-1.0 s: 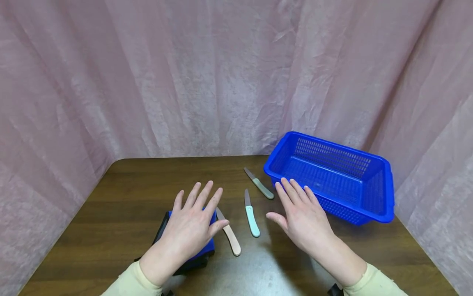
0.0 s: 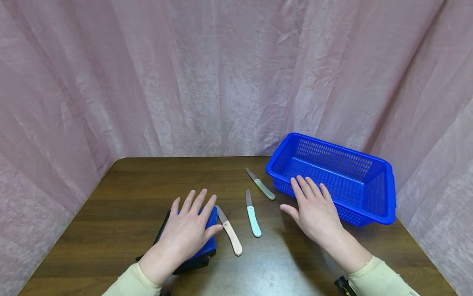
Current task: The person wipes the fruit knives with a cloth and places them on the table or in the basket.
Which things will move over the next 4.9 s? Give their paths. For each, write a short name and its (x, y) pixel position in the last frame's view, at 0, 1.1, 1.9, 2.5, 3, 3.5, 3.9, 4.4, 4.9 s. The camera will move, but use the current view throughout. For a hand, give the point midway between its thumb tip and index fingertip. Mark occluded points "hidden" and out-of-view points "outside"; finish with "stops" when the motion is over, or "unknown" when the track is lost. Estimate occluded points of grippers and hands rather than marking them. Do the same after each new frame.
blue plastic basket: (331, 179) (331, 179) (328, 175) (325, 169) stops
left hand: (216, 210) (210, 222) (208, 222) (207, 222) (206, 222) (204, 221) (207, 223) (206, 222) (202, 222)
right hand: (283, 192) (285, 188) (291, 188) (297, 190) (299, 190) (302, 189) (302, 189) (301, 188) (297, 185)

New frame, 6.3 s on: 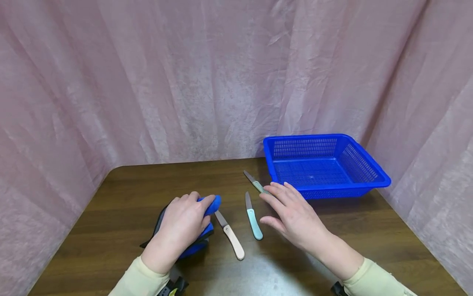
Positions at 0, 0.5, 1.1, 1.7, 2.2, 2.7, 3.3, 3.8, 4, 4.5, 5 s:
blue cloth with black trim: (186, 225) (186, 226) (183, 226) (184, 226) (183, 225) (183, 225) (180, 222) (178, 217) (184, 211) (189, 209) (197, 214)
fruit knife with peach handle: (231, 234) (231, 234) (231, 234) (231, 234) (230, 233) (230, 232) (232, 229) (235, 216) (239, 210) (243, 199) (246, 197)
left hand: (209, 204) (208, 204) (206, 204) (207, 203) (206, 201) (205, 201) (199, 197) (198, 191) (203, 186) (210, 185) (221, 194)
right hand: (258, 206) (242, 218) (229, 228) (229, 234) (227, 236) (230, 236) (233, 230) (237, 218) (239, 212) (241, 201) (242, 200)

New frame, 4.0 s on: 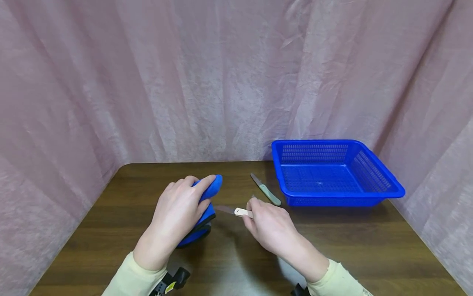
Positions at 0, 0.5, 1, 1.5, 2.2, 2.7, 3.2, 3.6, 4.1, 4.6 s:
blue cloth with black trim: (190, 211) (195, 209) (202, 215) (207, 219) (201, 217) (193, 215) (188, 214) (203, 217) (207, 219) (202, 218)
fruit knife with peach handle: (245, 213) (250, 202) stops
left hand: (210, 187) (217, 186) (228, 195) (232, 201) (225, 198) (217, 194) (213, 191) (226, 198) (232, 202) (225, 199)
right hand: (245, 214) (248, 204) stops

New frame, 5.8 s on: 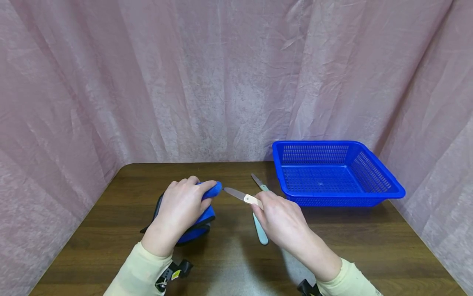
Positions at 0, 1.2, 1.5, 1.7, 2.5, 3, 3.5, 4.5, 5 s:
blue cloth with black trim: (188, 213) (193, 211) (196, 211) (196, 211) (210, 217) (211, 219) (207, 217) (195, 211) (190, 210)
left hand: (213, 190) (217, 188) (219, 188) (220, 188) (235, 198) (236, 200) (231, 198) (219, 190) (213, 187)

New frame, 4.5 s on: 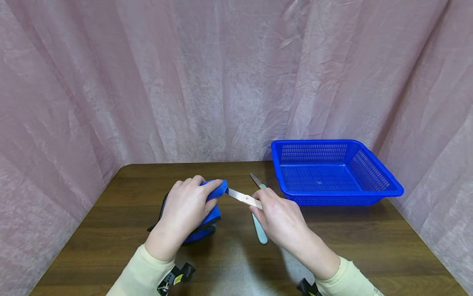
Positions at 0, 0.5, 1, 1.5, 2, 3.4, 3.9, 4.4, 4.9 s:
blue cloth with black trim: (194, 211) (189, 209) (197, 212) (207, 217) (209, 219) (195, 212) stops
left hand: (218, 189) (212, 187) (220, 190) (232, 198) (234, 201) (219, 190) (214, 188) stops
right hand: (250, 204) (250, 204) (251, 204) (251, 205) (250, 205) (250, 205) (251, 205) (252, 203) (259, 199)

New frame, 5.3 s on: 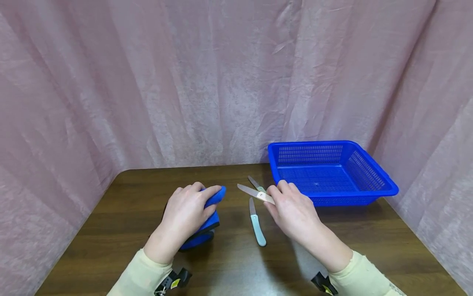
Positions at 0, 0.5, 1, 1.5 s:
fruit knife with peach handle: (266, 197) (278, 192) (289, 182) (299, 172)
right hand: (265, 200) (277, 194) (289, 184) (298, 175)

